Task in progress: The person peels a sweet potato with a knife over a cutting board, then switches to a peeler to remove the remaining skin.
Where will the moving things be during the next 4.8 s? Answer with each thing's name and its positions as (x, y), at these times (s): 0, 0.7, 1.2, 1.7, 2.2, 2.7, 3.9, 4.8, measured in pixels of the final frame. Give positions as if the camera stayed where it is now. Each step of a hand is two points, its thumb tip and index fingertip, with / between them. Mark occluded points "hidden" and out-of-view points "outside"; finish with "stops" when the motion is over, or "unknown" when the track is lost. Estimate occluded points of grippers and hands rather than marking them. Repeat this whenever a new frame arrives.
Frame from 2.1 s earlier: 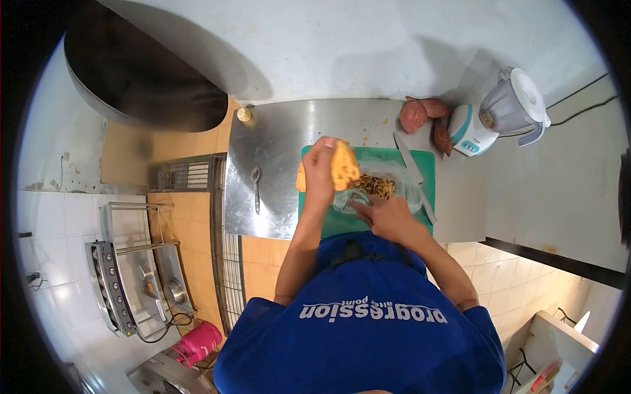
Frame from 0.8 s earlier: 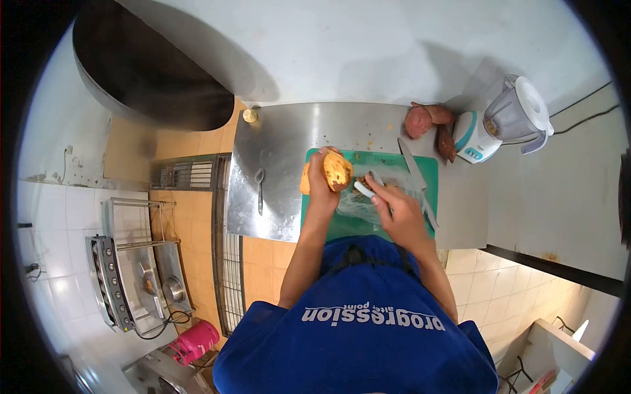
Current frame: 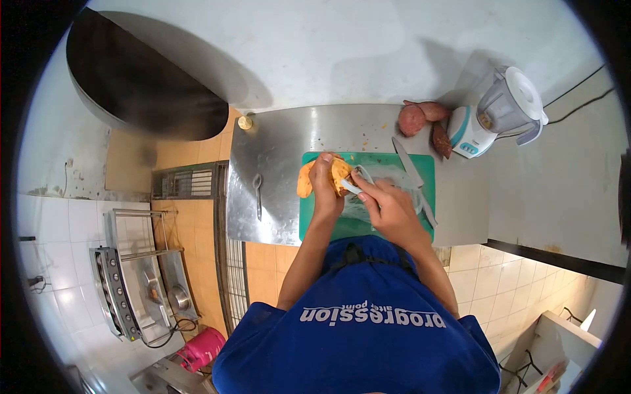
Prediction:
partly peeled orange sweet potato: (339, 175) (324, 166) (338, 179) (335, 174) (343, 184) (340, 182) (339, 181) (334, 178)
white Y-shaped peeler: (353, 188) (349, 201) (387, 186) (383, 183) (379, 184) (378, 186) (357, 196) (353, 194)
left hand: (324, 153)/(336, 156) (299, 147)/(314, 145) (318, 154)/(331, 157) (316, 151)/(330, 154) (336, 157)/(344, 163) (333, 157)/(340, 161) (331, 160)/(339, 163) (314, 154)/(327, 157)
right hand: (363, 194)/(356, 173) (357, 210)/(349, 190) (401, 176)/(378, 161) (399, 175)/(374, 164) (373, 186)/(388, 157) (372, 193)/(384, 153) (356, 202)/(354, 176) (353, 199)/(354, 176)

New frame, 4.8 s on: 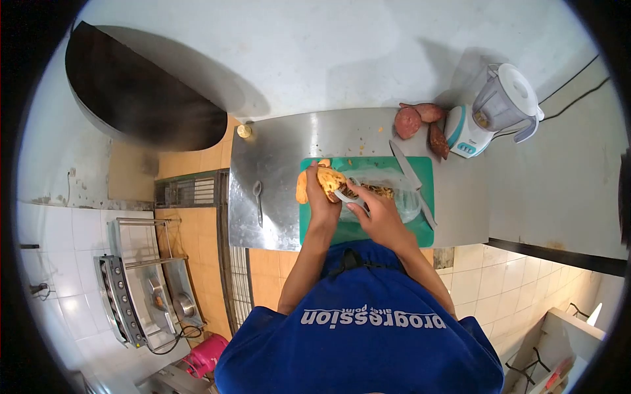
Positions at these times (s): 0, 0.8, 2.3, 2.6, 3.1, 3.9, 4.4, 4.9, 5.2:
partly peeled orange sweet potato: (331, 183) (330, 179) (332, 179) (312, 173) (323, 178) (317, 172) (331, 168) (307, 157) (335, 169)
white Y-shaped peeler: (349, 199) (347, 197) (348, 196) (351, 195) (352, 203) (347, 216) (349, 185) (360, 199) (347, 175)
left hand: (311, 160)/(323, 163) (311, 159)/(322, 159) (310, 159)/(322, 161) (287, 154)/(300, 156) (304, 158)/(316, 161) (295, 155)/(307, 157) (308, 145)/(321, 151) (285, 142)/(300, 143) (318, 150)/(328, 150)
right hand: (349, 204)/(350, 181) (348, 203)/(348, 181) (348, 200)/(349, 178) (354, 199)/(355, 177) (353, 208)/(353, 191) (349, 220)/(347, 203) (350, 188)/(351, 168) (361, 204)/(360, 183) (352, 179)/(351, 156)

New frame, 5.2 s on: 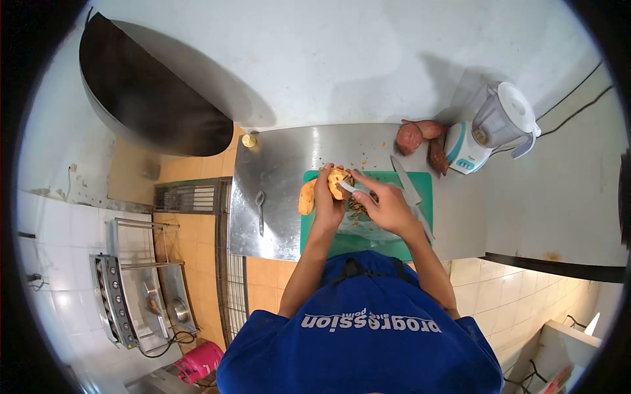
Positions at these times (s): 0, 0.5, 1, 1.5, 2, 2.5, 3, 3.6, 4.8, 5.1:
partly peeled orange sweet potato: (338, 182) (329, 178) (338, 183) (309, 177) (344, 190) (327, 175) (338, 183) (341, 183) (324, 170) (321, 182)
white Y-shaped peeler: (351, 188) (357, 189) (350, 194) (365, 214) (354, 202) (361, 207) (354, 204) (352, 198) (353, 207) (378, 204)
left hand: (323, 163)/(333, 163) (309, 160)/(316, 159) (331, 165)/(339, 164) (293, 164)/(305, 160) (335, 173)/(346, 172) (307, 157)/(320, 153) (323, 165)/(335, 164) (325, 166)/(338, 165) (309, 152)/(321, 147) (308, 165)/(319, 162)
right hand: (356, 192)/(355, 169) (361, 195)/(361, 176) (356, 199)/(355, 182) (364, 218)/(362, 202) (361, 207)/(359, 190) (366, 210)/(366, 193) (355, 207)/(355, 191) (353, 201)/(353, 184) (357, 210)/(356, 192) (374, 206)/(382, 196)

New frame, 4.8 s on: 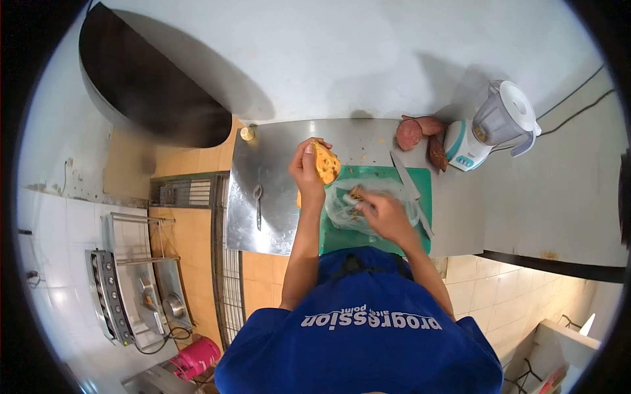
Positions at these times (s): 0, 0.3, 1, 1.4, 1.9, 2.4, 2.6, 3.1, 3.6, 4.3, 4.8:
partly peeled orange sweet potato: (325, 164) (322, 176) (330, 185) (348, 201) (352, 198) (350, 195) (348, 193) (348, 195) (351, 209) (355, 212) (355, 215)
white Y-shaped peeler: (353, 201) (378, 198) (394, 223) (382, 211) (377, 202) (378, 199) (380, 199) (380, 202) (375, 192) (376, 196) (375, 200)
left hand: (311, 145)/(322, 140) (308, 158)/(320, 156) (318, 167)/(330, 166) (359, 194)/(360, 182) (363, 197)/(365, 185) (361, 188)/(360, 183) (359, 187)/(359, 180) (359, 191)/(356, 184) (364, 193)/(361, 186) (364, 193)/(371, 181) (367, 198)/(375, 186)
right hand: (357, 204)/(357, 187) (374, 200)/(382, 191) (398, 210)/(392, 214) (391, 206)/(375, 208) (381, 200)/(368, 198) (380, 199)/(368, 196) (385, 196)/(372, 194) (387, 196)/(375, 188) (382, 195)/(384, 179) (381, 193)/(386, 175) (376, 190)/(383, 182)

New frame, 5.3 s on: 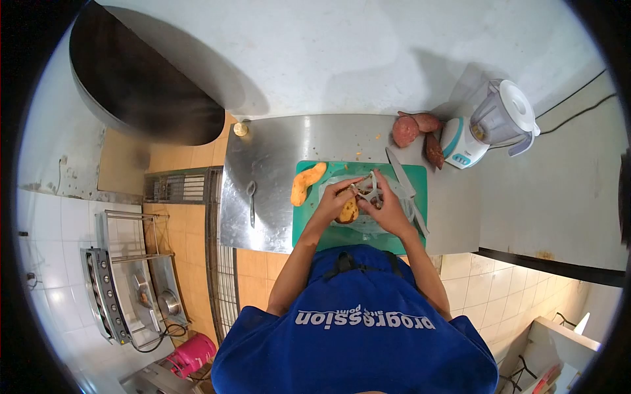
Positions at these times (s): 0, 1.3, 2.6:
partly peeled orange sweet potato: (348, 209) (341, 176) (342, 177)
white Y-shaped peeler: (370, 191) (354, 189) (354, 189)
left hand: (356, 188)/(364, 177) (343, 162)/(346, 159) (335, 162)/(339, 156)
right hand: (367, 197)/(372, 171) (361, 194)/(358, 174) (363, 195)/(358, 177)

